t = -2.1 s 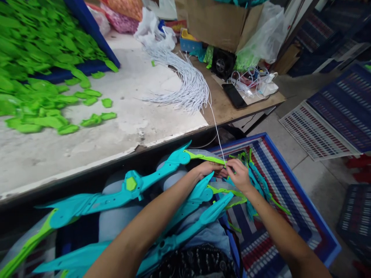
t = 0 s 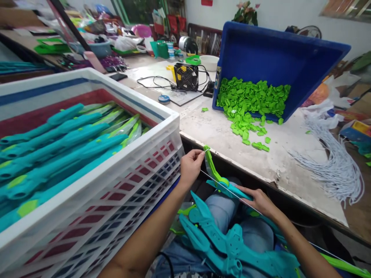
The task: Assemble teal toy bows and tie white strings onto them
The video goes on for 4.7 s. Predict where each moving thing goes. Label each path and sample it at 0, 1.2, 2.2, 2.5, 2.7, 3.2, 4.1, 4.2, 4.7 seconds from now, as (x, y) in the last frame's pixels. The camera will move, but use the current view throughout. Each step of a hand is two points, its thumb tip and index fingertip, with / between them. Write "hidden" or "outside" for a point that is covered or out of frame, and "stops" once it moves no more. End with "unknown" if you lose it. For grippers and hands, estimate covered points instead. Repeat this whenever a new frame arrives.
teal toy bow: (255, 199) (254, 201) (243, 208) (233, 205) (229, 203) (211, 199) (251, 216) (252, 215) (259, 215)
white string: (243, 202) (249, 205) (225, 200) (216, 198) (201, 161) (230, 190) (272, 215) (274, 212) (285, 222)
left hand: (205, 152)/(205, 154) (205, 151)/(206, 155) (202, 157)/(199, 157) (200, 158)/(199, 158) (202, 160)/(198, 161) (203, 150)/(206, 155) (200, 152)/(198, 157) (200, 152)/(201, 157) (202, 154)/(205, 158)
right hand: (240, 198)/(235, 187) (240, 199)/(235, 188) (202, 156)/(202, 157) (200, 156)/(203, 160) (199, 155)/(204, 159) (198, 157)/(199, 158) (201, 155)/(196, 151) (202, 155)/(196, 154) (206, 155)/(201, 157)

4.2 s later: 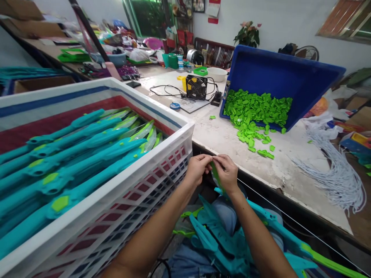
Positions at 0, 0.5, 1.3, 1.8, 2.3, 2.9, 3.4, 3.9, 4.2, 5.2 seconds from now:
teal toy bow: (264, 216) (270, 217) (276, 220) (277, 224) (278, 223) (278, 223) (278, 218) (279, 222) (280, 224) (277, 220)
white string: (284, 214) (294, 223) (298, 224) (298, 228) (300, 228) (300, 230) (300, 222) (300, 230) (221, 163) (294, 213)
left hand: (214, 157)/(213, 161) (215, 159)/(217, 163) (220, 163)/(222, 164) (222, 163)/(224, 167) (224, 164)/(226, 169) (224, 163)/(227, 167) (226, 160)/(226, 166) (223, 157)/(224, 158) (231, 162)/(226, 162) (222, 165)/(224, 169)
right hand: (215, 160)/(210, 159) (218, 160)/(214, 162) (224, 162)/(222, 164) (226, 164)/(224, 166) (229, 164)/(227, 166) (230, 165)/(228, 166) (230, 157)/(229, 161) (227, 160)/(223, 163) (228, 161)/(222, 159) (227, 163)/(224, 167)

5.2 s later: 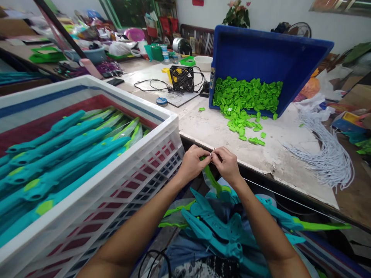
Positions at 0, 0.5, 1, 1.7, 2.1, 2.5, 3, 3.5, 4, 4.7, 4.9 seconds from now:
teal toy bow: (262, 203) (262, 202) (259, 199) (188, 135) (92, 180) (12, 216) (12, 216) hidden hidden hidden hidden
teal toy bow: (235, 228) (235, 228) (235, 228) (235, 228) (235, 228) (235, 230) (243, 201) (244, 191) (247, 190) stops
white string: (281, 195) (280, 194) (282, 192) (185, 63) hidden hidden hidden hidden hidden hidden hidden
green plastic cap: hidden hidden hidden hidden hidden hidden hidden hidden (272, 160) (278, 171) (257, 196)
green plastic cap: hidden hidden hidden hidden hidden hidden hidden (251, 146) (259, 155) stops
left hand: (209, 156)/(211, 159) (212, 152)/(214, 154) (200, 151)/(202, 147) (145, 154)/(135, 117) unknown
right hand: (213, 153)/(211, 158) (229, 161)/(225, 161) (254, 201)/(248, 188) (248, 186)/(261, 180) (238, 222)/(235, 210) (243, 256)/(239, 226) (250, 202)/(248, 191) (252, 148)/(250, 146) (273, 160)/(271, 156) (277, 176)/(275, 174) (260, 200)/(258, 192)

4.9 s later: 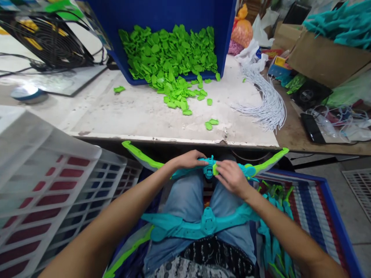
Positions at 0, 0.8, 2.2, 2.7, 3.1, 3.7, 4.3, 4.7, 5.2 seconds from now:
teal toy bow: (209, 222) (209, 222) (208, 221) (209, 214) (208, 193) (207, 194) (208, 191) (206, 205) (205, 210)
green plastic cap: (213, 121) (213, 121) (223, 122) (228, 128) (217, 181) (208, 202) (207, 203) hidden hidden
left hand: (209, 164)/(207, 164) (211, 170)/(206, 165) (202, 213)/(210, 197) (207, 235)/(207, 207) (207, 186)/(202, 190) (209, 196)/(204, 191) (209, 196)/(203, 189) (199, 213)/(212, 204) (201, 194)/(204, 182)
right hand: (218, 171)/(214, 166) (209, 173)/(213, 160) (224, 123)/(221, 117) (227, 130)/(228, 130) (218, 183)/(216, 174) (208, 202)/(207, 194) (205, 204)/(208, 185) (217, 143)/(213, 137) (216, 123)/(213, 125)

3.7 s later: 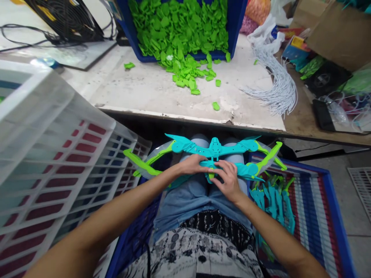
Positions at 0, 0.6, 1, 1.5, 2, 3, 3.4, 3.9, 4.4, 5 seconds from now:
teal toy bow: (210, 170) (211, 169) (209, 180) (208, 183) (208, 183) (208, 183) (208, 183) (208, 183) (207, 181) (211, 183)
green plastic cap: (216, 106) (216, 106) (216, 106) (221, 105) (223, 109) (215, 147) (215, 148) (216, 150) (215, 146) (215, 146)
green plastic cap: (218, 83) (218, 83) (218, 83) (218, 83) (218, 83) (218, 83) (218, 83) (218, 83) (217, 88) (219, 102)
left hand: (213, 171)/(208, 168) (212, 172)/(206, 167) (202, 186)/(215, 179) (206, 168)/(208, 158) (213, 147)/(214, 140) (216, 142)/(215, 143) (218, 143)/(215, 140) (216, 144)/(215, 141) (204, 165)/(207, 163) (208, 183)/(212, 173)
right hand: (211, 176)/(211, 169) (208, 180)/(212, 163) (223, 121)/(220, 116) (224, 103)/(220, 106) (227, 112)/(223, 111) (214, 150)/(212, 147) (214, 152)/(216, 137) (215, 131)/(216, 132) (219, 86)/(217, 90) (217, 105)/(219, 106)

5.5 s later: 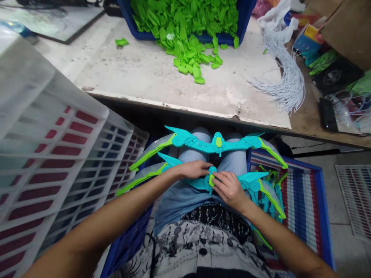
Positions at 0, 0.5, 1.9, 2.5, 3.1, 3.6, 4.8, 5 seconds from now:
teal toy bow: (211, 179) (211, 178) (207, 172) (207, 172) (207, 172) (218, 173) (236, 177) (236, 177)
white string: hidden hidden (301, 83) (305, 135) (293, 149) (286, 147) (236, 197) (236, 197)
white string: hidden hidden (300, 85) (305, 135) (297, 148) (291, 145) (296, 149) (310, 143)
green plastic cap: (212, 180) (210, 183) (206, 172) (206, 172) (206, 172) (215, 173) (223, 176) (223, 176)
left hand: (212, 175)/(214, 174) (214, 179)/(215, 173) (214, 153)/(216, 141) (225, 154)/(222, 142) (268, 190)/(270, 190) (280, 190)/(276, 192) unknown
right hand: (213, 187)/(209, 181) (211, 186)/(211, 178) (290, 120)/(294, 118) (299, 161)/(300, 162) (285, 191)/(282, 192) (282, 190)/(277, 189) (300, 174)/(297, 176) (295, 166)/(292, 167)

